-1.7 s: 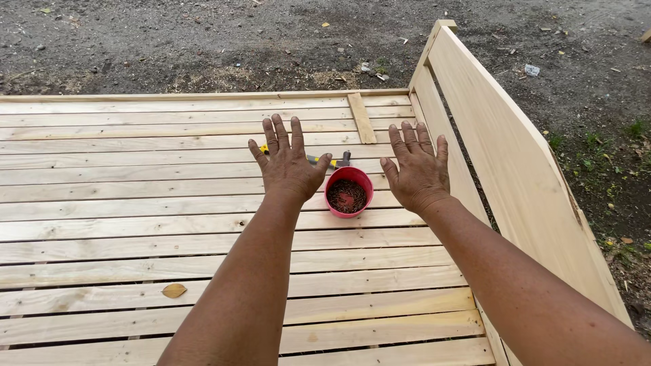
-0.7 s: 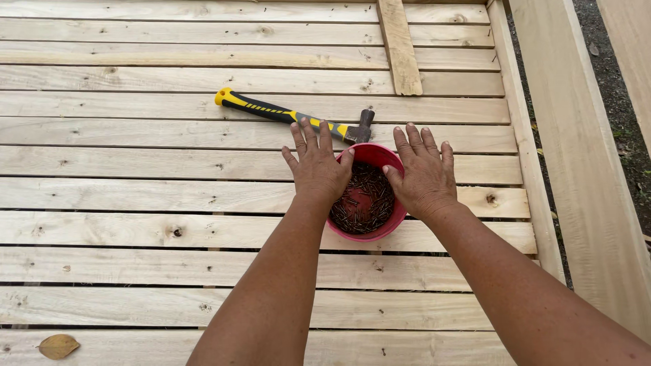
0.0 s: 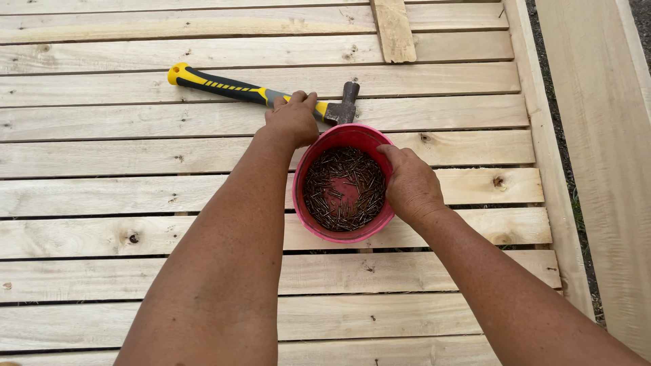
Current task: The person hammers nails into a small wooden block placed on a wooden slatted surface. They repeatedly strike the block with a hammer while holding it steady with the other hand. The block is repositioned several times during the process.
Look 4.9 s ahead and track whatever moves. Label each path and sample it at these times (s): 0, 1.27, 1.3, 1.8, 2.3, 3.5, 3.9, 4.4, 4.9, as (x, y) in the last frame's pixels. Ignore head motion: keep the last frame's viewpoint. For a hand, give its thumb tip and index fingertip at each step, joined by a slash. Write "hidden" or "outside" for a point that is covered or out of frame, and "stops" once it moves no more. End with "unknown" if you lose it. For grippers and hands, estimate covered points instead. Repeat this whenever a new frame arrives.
yellow and black claw hammer: (267, 96) (239, 133) (237, 136) (231, 138) (229, 177) (357, 296) (370, 318) (347, 263) (374, 303)
pink plastic tub of nails: (346, 184) (365, 185) (370, 184) (413, 193) (418, 188) (445, 184) stops
left hand: (309, 136)/(312, 98) (305, 170)/(293, 129) (305, 168)/(290, 130) (255, 166)/(244, 119) (264, 165)/(249, 152) (353, 221)/(350, 228) (382, 239)/(377, 239) (358, 226)/(329, 219) (428, 262)/(410, 253)
right hand: (394, 174)/(381, 148) (409, 201)/(410, 170) (411, 203)/(414, 171) (435, 224)/(455, 203) (441, 222)/(460, 202) (357, 299)/(350, 295) (368, 301)/(366, 303) (414, 306)/(402, 281) (485, 309)/(469, 271)

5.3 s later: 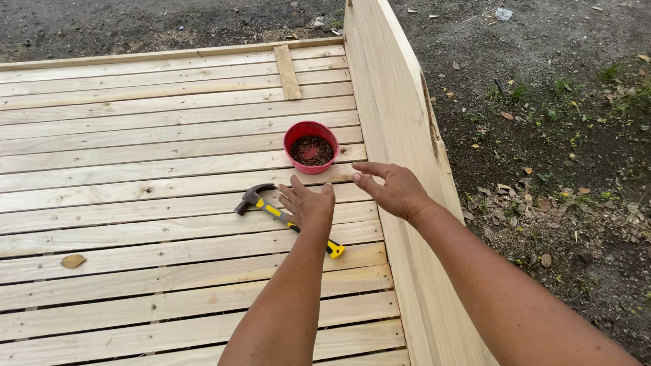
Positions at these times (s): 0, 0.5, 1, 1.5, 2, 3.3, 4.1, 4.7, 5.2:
left hand: (330, 187)/(292, 176) (351, 152)/(304, 136) (365, 145)/(320, 124) (303, 143)/(256, 112) (225, 111)/(168, 81) (281, 122)/(258, 95) (295, 146)/(273, 120) (297, 145)/(276, 124) (297, 143)/(277, 124)
right hand: (354, 178)/(355, 167) (378, 130)/(374, 124) (398, 123)/(381, 114) (318, 111)/(316, 94) (241, 8)/outside (278, 99)/(295, 76) (287, 113)/(305, 82) (310, 109)/(313, 102) (325, 109)/(323, 107)

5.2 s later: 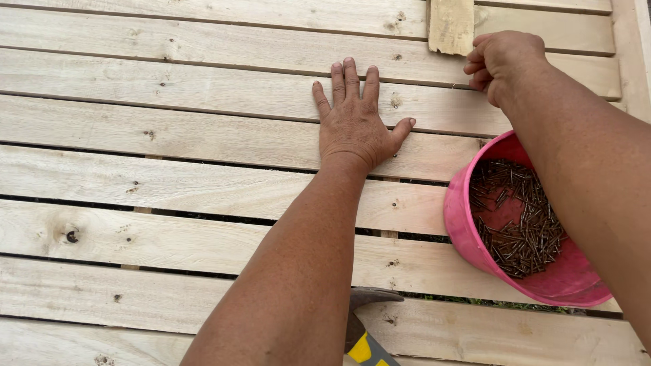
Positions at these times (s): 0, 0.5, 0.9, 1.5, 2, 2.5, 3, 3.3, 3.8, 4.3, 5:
yellow and black claw hammer: (367, 349) (367, 349) (367, 349) (367, 349) (367, 349) (367, 349) (367, 349) (367, 349) (428, 329) outside outside
pink plastic tub of nails: (524, 222) (524, 222) (524, 222) (524, 222) (535, 335) outside (532, 333) (562, 304) stops
small wooden block: (451, 22) (447, 16) (446, 15) (509, 52) (499, 96) (390, 224) (358, 267) (325, 341) outside outside outside
left hand: (411, 120)/(374, 66) (408, 122)/(371, 70) (411, 124)/(373, 72) (424, 95)/(392, 77) (442, 253)/(458, 226) (355, 166)/(363, 149) (368, 225)/(337, 181) (344, 311)/(330, 247) outside/(377, 335) outside outside
right hand: (478, 52)/(474, 45) (431, 37)/(477, 43) (418, 51)/(475, 24) (498, 105)/(537, 93) (494, 181)/(532, 153) (423, 328)/(466, 267) (476, 349)/(463, 326) (466, 336)/(486, 290) (455, 347)/(448, 303) outside outside

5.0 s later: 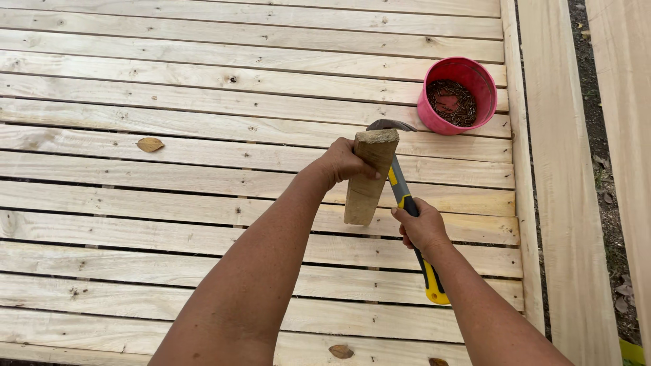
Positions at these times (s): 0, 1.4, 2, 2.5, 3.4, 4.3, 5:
yellow and black claw hammer: (406, 203) (433, 356) outside outside outside outside outside
small wooden block: (368, 179) (351, 282) (356, 288) (352, 296) (352, 308) stops
left hand: (378, 180)/(377, 161) (355, 293)/(355, 265) (356, 301)/(355, 276) (354, 311)/(352, 285) (356, 316)/(354, 284) (368, 327)/(364, 299) (364, 323)/(361, 293)
right hand: (392, 210)/(399, 215) outside/(434, 341) outside outside/(417, 364) outside outside outside

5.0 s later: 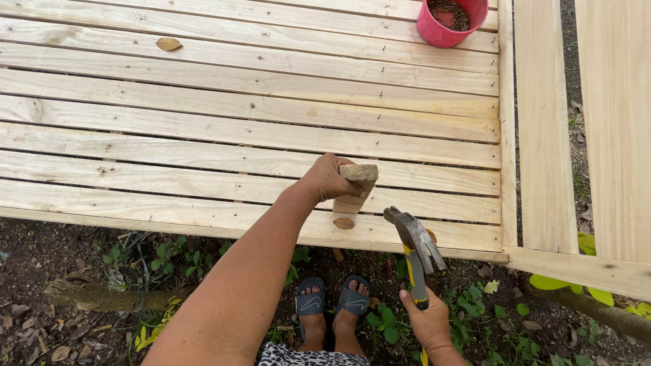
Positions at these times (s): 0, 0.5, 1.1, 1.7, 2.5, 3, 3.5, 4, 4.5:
yellow and black claw hammer: (419, 293) (415, 300) (410, 285) (410, 294) (407, 286) (414, 257) (408, 263) (413, 248) (417, 246)
small wooden block: (354, 188) (354, 189) (354, 188) (353, 188) (367, 191) (359, 187) stops
left hand: (364, 199)/(361, 180) (364, 199)/(361, 180) (365, 198)/(361, 180) (362, 198)/(358, 182) (366, 209)/(375, 185) (360, 200)/(365, 178) stops
right hand: (402, 291)/(408, 296) (396, 291)/(399, 295) (399, 292)/(404, 294) (400, 298)/(406, 299) (396, 294)/(403, 295) (396, 253)/(402, 258) (396, 269)/(403, 266) (396, 250)/(405, 254) (399, 242)/(406, 249)

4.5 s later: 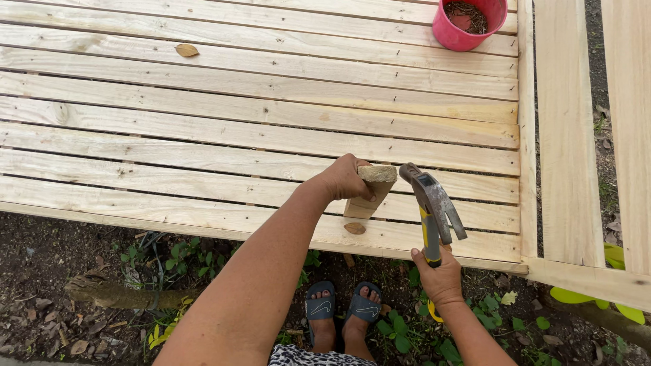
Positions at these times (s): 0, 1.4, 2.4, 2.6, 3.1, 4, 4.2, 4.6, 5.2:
yellow and black claw hammer: (432, 254) (421, 256) (420, 268) (417, 267) (414, 268) (428, 231) (419, 235) stops
small wooden block: (371, 190) (370, 191) (371, 191) (396, 203) (369, 160) (356, 161) (358, 162) (359, 162) (365, 161)
left hand: (373, 202)/(376, 182) (372, 204)/(378, 182) (370, 203)/(375, 182) (384, 224)/(396, 202) (372, 173)/(377, 146) (360, 170)/(363, 149) (361, 170)/(360, 145) (363, 171)/(363, 145) (369, 172)/(371, 146)
right hand: (413, 250)/(421, 257) (409, 264)/(420, 268) (403, 267)/(411, 269) (406, 281)/(409, 276) (400, 278)/(404, 279) (410, 234)/(419, 243) (405, 241)/(414, 243) (412, 247)/(422, 251) (408, 242)/(418, 246)

